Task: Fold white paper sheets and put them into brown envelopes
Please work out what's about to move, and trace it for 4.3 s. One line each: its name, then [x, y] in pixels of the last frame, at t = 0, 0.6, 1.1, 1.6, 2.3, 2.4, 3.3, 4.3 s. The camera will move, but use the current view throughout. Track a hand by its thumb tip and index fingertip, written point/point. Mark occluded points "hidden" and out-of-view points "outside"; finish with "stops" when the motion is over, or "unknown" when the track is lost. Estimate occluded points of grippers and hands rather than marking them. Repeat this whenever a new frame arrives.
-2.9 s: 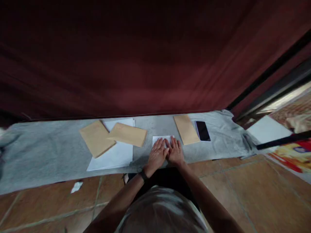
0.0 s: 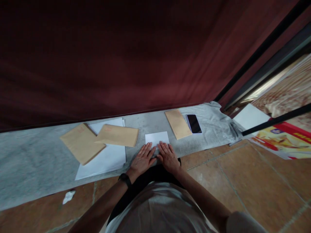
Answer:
left hand: [155, 159]/[155, 148] [164, 147]/[167, 140] [165, 144]/[163, 134] [158, 148]/[153, 137] [152, 154]/[150, 145] [150, 154]/[151, 145] [146, 138]/[145, 141] [157, 156]/[153, 145]
right hand: [158, 156]/[158, 145] [161, 156]/[160, 147] [161, 155]/[161, 147] [161, 155]/[161, 146] [162, 155]/[161, 146] [163, 153]/[161, 145] [167, 135]/[167, 136] [156, 149]/[155, 140]

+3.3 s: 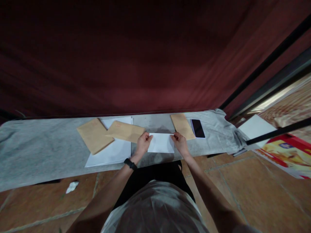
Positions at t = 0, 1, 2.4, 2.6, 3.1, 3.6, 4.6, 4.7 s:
brown envelope: [126, 132] [126, 132] [135, 139] [135, 139] [137, 140] [139, 140] [134, 141] [134, 140]
left hand: [152, 136]/[151, 139] [160, 154]/[158, 144] [146, 150]/[144, 133] [145, 150]/[147, 132] [146, 150]/[147, 132] [145, 152]/[150, 134] [135, 150]/[138, 132] [136, 149]/[139, 132]
right hand: [172, 135]/[171, 137] [160, 147]/[160, 139] [152, 143]/[149, 142] [151, 143]/[149, 142] [155, 143]/[152, 142] [149, 142]/[147, 141] [157, 142]/[154, 139] [156, 146]/[153, 139]

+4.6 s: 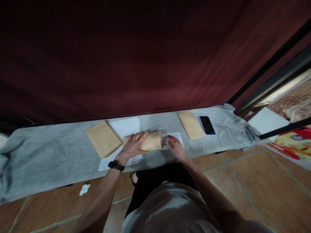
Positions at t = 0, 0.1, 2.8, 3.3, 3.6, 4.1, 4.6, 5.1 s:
brown envelope: [143, 142] [143, 140] [153, 155] [133, 139] [135, 134] stops
left hand: [146, 151]/[147, 133] [146, 150]/[148, 132] [149, 163]/[156, 147] [128, 146]/[135, 130] [129, 147]/[134, 131] [164, 158]/[166, 147] [168, 158]/[166, 147] [169, 162]/[168, 148]
right hand: [168, 142]/[164, 138] [166, 145]/[163, 139] [161, 155]/[159, 152] [171, 145]/[169, 139] [172, 146]/[170, 139] [187, 133]/[190, 129] [188, 134]/[190, 128] [171, 150]/[169, 142]

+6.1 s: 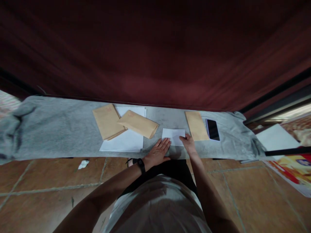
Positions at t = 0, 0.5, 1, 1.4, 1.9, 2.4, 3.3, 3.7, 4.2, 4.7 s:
brown envelope: [138, 124] [138, 124] [140, 124] [141, 125] [145, 127] [153, 131] [158, 134] [171, 127] [172, 128] [168, 129]
left hand: [171, 160]/[172, 144] [142, 141]/[153, 121] [146, 136]/[154, 118] [151, 138]/[155, 117] [155, 141]/[160, 120] [162, 146]/[167, 124] [165, 148]/[172, 127] [169, 143]/[166, 125] [171, 141]/[166, 138] [163, 141]/[162, 135]
right hand: [180, 136]/[180, 136] [176, 140]/[175, 139] [179, 139]/[178, 137] [176, 138]/[175, 138] [174, 138]/[172, 138] [172, 137]/[169, 138] [174, 140]/[177, 138] [179, 140]/[179, 139] [174, 141]/[175, 142] [177, 143]/[175, 137]

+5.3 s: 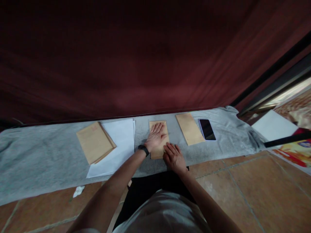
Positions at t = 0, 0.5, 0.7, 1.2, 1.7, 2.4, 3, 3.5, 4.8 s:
left hand: [166, 135]/[166, 127] [165, 136]/[167, 128] [165, 140]/[168, 132] [165, 147]/[169, 139] [164, 159]/[168, 148] [164, 165]/[168, 153] [164, 164]/[168, 152] [164, 164]/[167, 153] [164, 168]/[167, 153]
right hand: [166, 155]/[164, 147] [165, 155]/[163, 147] [165, 155]/[163, 147] [166, 155]/[164, 147] [169, 152]/[165, 145] [163, 132]/[162, 125] [165, 142]/[163, 134] [164, 131]/[163, 125] [169, 159]/[165, 149]

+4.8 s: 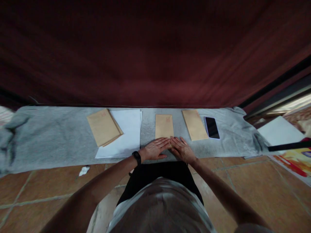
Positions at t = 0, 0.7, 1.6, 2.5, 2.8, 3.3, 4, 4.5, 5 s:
brown envelope: [165, 131] [165, 131] [165, 131] [165, 131] [166, 128] [170, 129] [168, 128] [167, 131] [167, 132]
left hand: [167, 158]/[171, 145] [163, 131]/[164, 122] [166, 141]/[170, 133] [163, 152]/[168, 144] [163, 148]/[164, 136] [159, 140]/[161, 137] [160, 142]/[160, 134] [160, 143]/[160, 135] [164, 149]/[167, 141]
right hand: [172, 151]/[169, 141] [172, 151]/[169, 145] [172, 151]/[169, 145] [173, 135]/[173, 130] [172, 133]/[172, 132] [176, 137]/[176, 137] [175, 139]/[174, 135] [173, 133]/[171, 127] [171, 129]/[170, 122]

